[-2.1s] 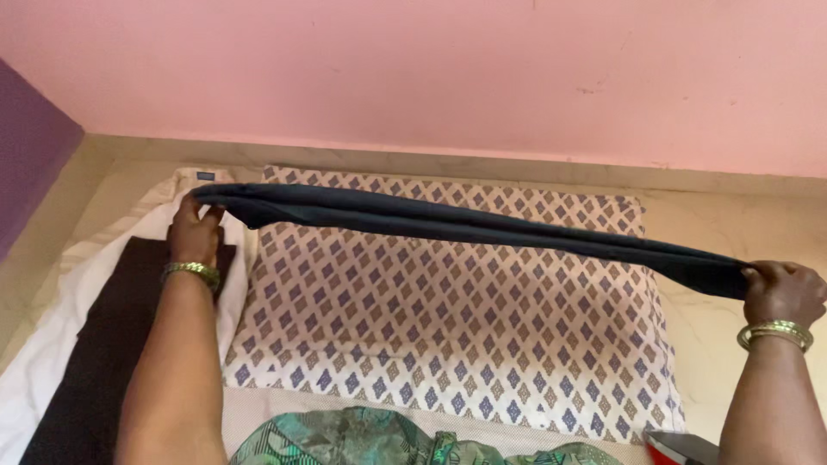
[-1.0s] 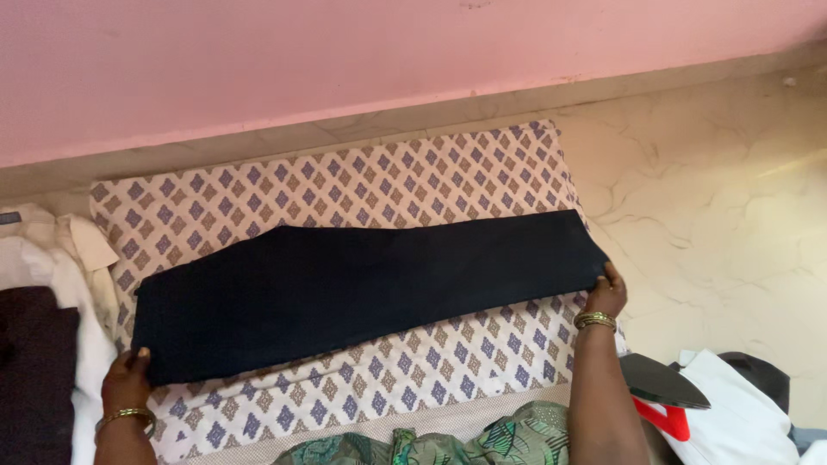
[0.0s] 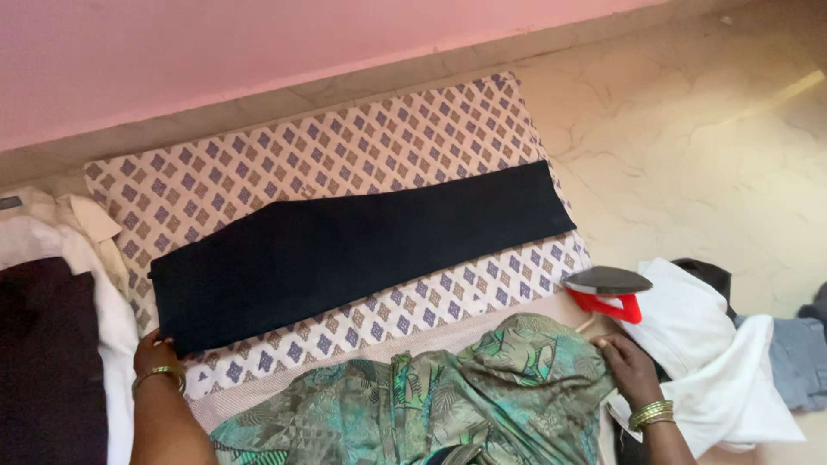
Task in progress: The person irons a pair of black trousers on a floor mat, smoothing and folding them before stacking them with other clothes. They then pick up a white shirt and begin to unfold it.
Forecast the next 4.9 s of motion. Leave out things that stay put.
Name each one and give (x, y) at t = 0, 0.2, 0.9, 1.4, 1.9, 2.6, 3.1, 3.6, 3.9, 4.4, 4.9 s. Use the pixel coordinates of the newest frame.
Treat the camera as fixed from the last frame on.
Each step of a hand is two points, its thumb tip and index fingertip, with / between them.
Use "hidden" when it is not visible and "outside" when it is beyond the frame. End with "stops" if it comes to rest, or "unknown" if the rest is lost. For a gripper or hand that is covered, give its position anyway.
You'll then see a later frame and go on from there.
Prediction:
red clothes iron: (607, 292) (607, 292) (530, 243) (333, 260) (339, 255) (422, 229) (416, 255) (445, 240) (461, 216) (495, 203) (521, 194)
left hand: (169, 331)/(166, 319) (162, 313)/(136, 312) (332, 304)/(308, 274) (331, 302)/(306, 276) (328, 297)/(297, 270) (328, 298)/(297, 270) (339, 293)/(315, 260) (363, 306)/(346, 273) stops
right hand: (602, 340)/(594, 340) (620, 340)/(635, 327) (544, 246)/(561, 237) (340, 247)/(355, 236) (349, 251)/(341, 221) (434, 224)/(434, 193) (429, 252)/(427, 219) (455, 243)/(449, 213) (468, 222)/(465, 192) (499, 206)/(499, 179) (524, 196)/(545, 172)

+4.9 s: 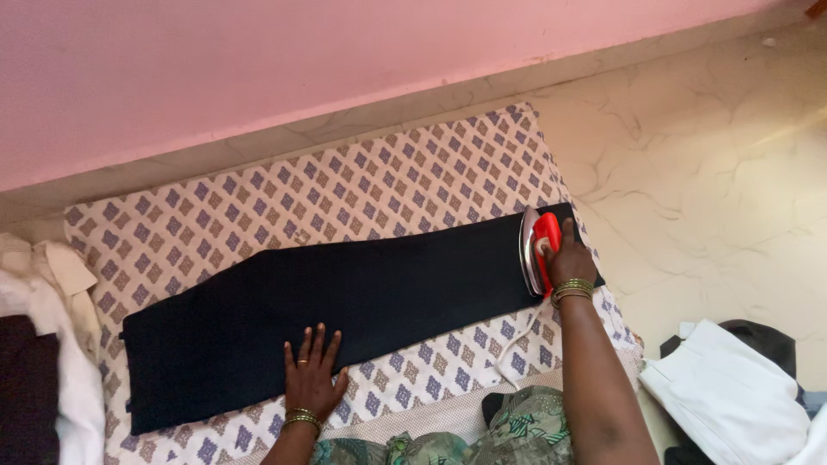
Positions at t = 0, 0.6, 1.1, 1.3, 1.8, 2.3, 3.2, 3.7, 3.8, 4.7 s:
red clothes iron: (541, 249) (558, 245) (574, 247) (572, 243) (593, 275) (582, 299) (313, 328) (309, 321) (299, 321) (245, 307)
left hand: (346, 369)/(336, 332) (346, 372)/(335, 334) (344, 372)/(333, 335) (342, 373)/(333, 334) (339, 368)/(332, 329) (316, 348)/(309, 322) (145, 391)/(158, 398) (164, 380)/(167, 380) stops
right hand: (545, 245)/(571, 217) (563, 244)/(581, 220) (581, 246)/(596, 222) (581, 241)/(594, 219) (601, 272)/(618, 255) (592, 300)/(607, 282) (321, 321)/(307, 290) (322, 314)/(306, 285) (308, 315)/(295, 284) (253, 303)/(248, 268)

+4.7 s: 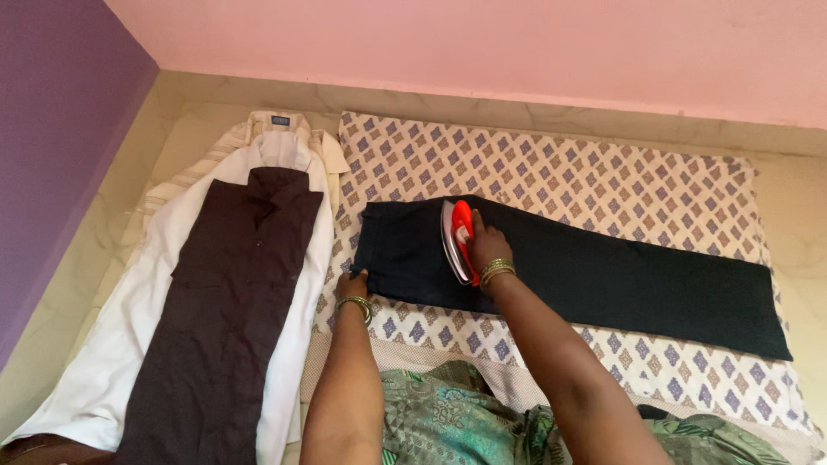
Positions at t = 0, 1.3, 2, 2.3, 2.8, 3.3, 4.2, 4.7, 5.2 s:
red clothes iron: (460, 239) (414, 251) (403, 246) (411, 259) (411, 251) (430, 275) (562, 296) (494, 281) (463, 267)
left hand: (367, 271)/(362, 276) (367, 272)/(360, 275) (367, 269)/(360, 271) (366, 272)/(363, 275) (366, 267)/(356, 270) (364, 271)/(363, 278) (353, 272)/(341, 273) (444, 270)/(427, 241) (438, 274)/(424, 241)
right hand: (469, 238)/(476, 209) (421, 256)/(425, 223) (411, 246)/(413, 215) (422, 257)/(417, 226) (425, 254)/(424, 222) (445, 272)/(430, 244) (573, 300)/(583, 270) (503, 286)/(512, 251) (471, 275)/(463, 243)

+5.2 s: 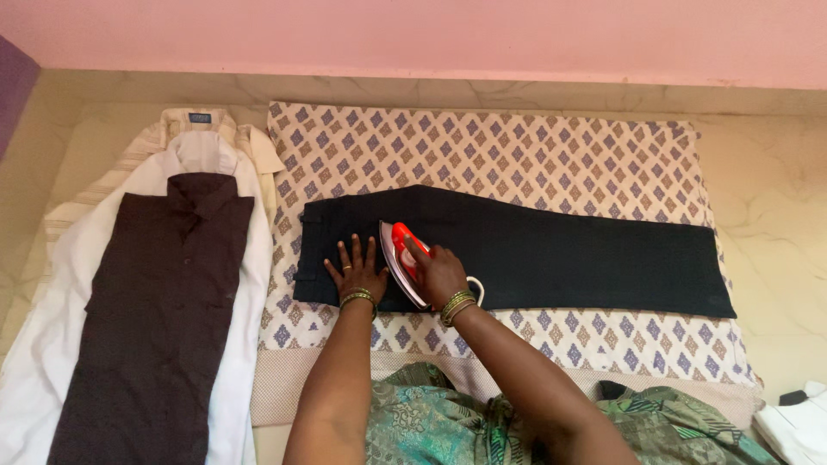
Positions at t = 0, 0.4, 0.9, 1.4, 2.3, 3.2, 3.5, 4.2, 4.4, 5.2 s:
red clothes iron: (408, 262) (437, 268) (428, 236) (459, 244) (478, 226) (558, 261) (564, 278) (649, 267) (681, 269) (705, 274)
left hand: (387, 269)/(370, 237) (390, 267)/(370, 237) (390, 267)/(371, 237) (390, 268)/(371, 238) (390, 267)/(370, 238) (391, 271)/(373, 240) (455, 293)/(437, 259) (457, 308)/(432, 262) stops
right hand: (417, 269)/(407, 237) (448, 274)/(441, 243) (438, 242)/(432, 212) (466, 253)/(463, 223) (489, 231)/(485, 203) (569, 267)/(570, 238) (579, 289)/(575, 258) (660, 273)/(664, 245) (693, 274)/(698, 248) (720, 279)/(727, 254)

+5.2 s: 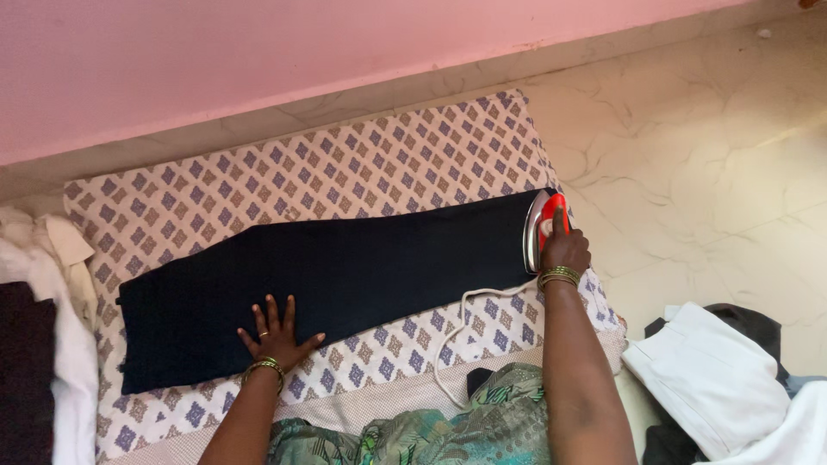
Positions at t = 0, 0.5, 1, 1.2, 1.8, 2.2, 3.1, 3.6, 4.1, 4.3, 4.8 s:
red clothes iron: (545, 231) (579, 250) (588, 296) (591, 309) (591, 294) (600, 297) (594, 323) (580, 328) (574, 323) stops
left hand: (325, 339)/(289, 298) (326, 337)/(290, 295) (324, 335)/(289, 293) (278, 321)/(270, 301) (204, 358)/(202, 339) (205, 361)/(203, 347) (236, 378)/(227, 360) (251, 389)/(242, 368) (257, 384)/(253, 361) (259, 383)/(254, 359) (262, 380)/(258, 353)
right hand: (557, 233)/(558, 207) (589, 249)/(597, 224) (594, 287)/(609, 260) (597, 299)/(627, 275) (586, 287)/(613, 271) (590, 295)/(617, 281) (574, 317)/(590, 311) (563, 335)/(585, 328) outside outside outside

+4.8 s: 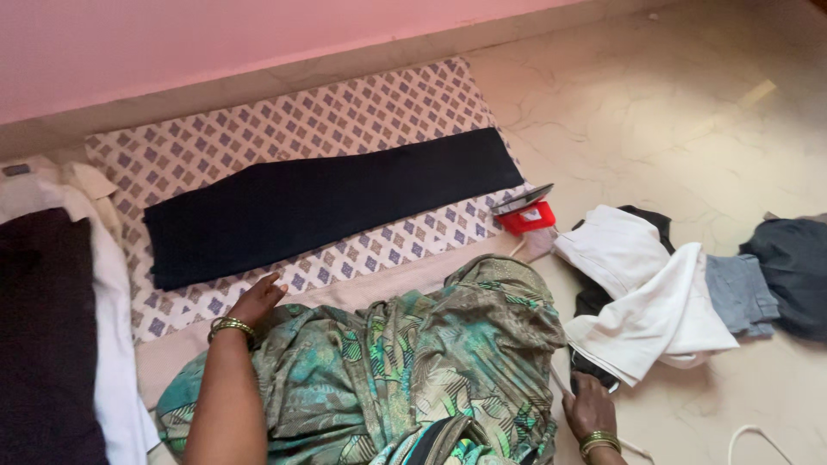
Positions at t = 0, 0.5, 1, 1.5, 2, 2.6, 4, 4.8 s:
black trousers: (337, 201) (337, 201) (337, 201) (336, 207) (348, 207) (346, 193) (348, 225) (337, 211)
left hand: (286, 288)/(278, 274) (169, 285)/(184, 290) (185, 284)/(204, 286) (179, 275)/(193, 285) (178, 270)/(191, 277) (107, 259)/(127, 248) (116, 241)/(141, 236) (90, 279)/(95, 278)
right hand: (566, 391)/(576, 369) (554, 375)/(554, 363) (546, 262)/(553, 261) (469, 198)/(474, 204) (496, 189)/(494, 192) (521, 159)/(529, 156) (508, 171)/(524, 171) (459, 184)/(458, 180)

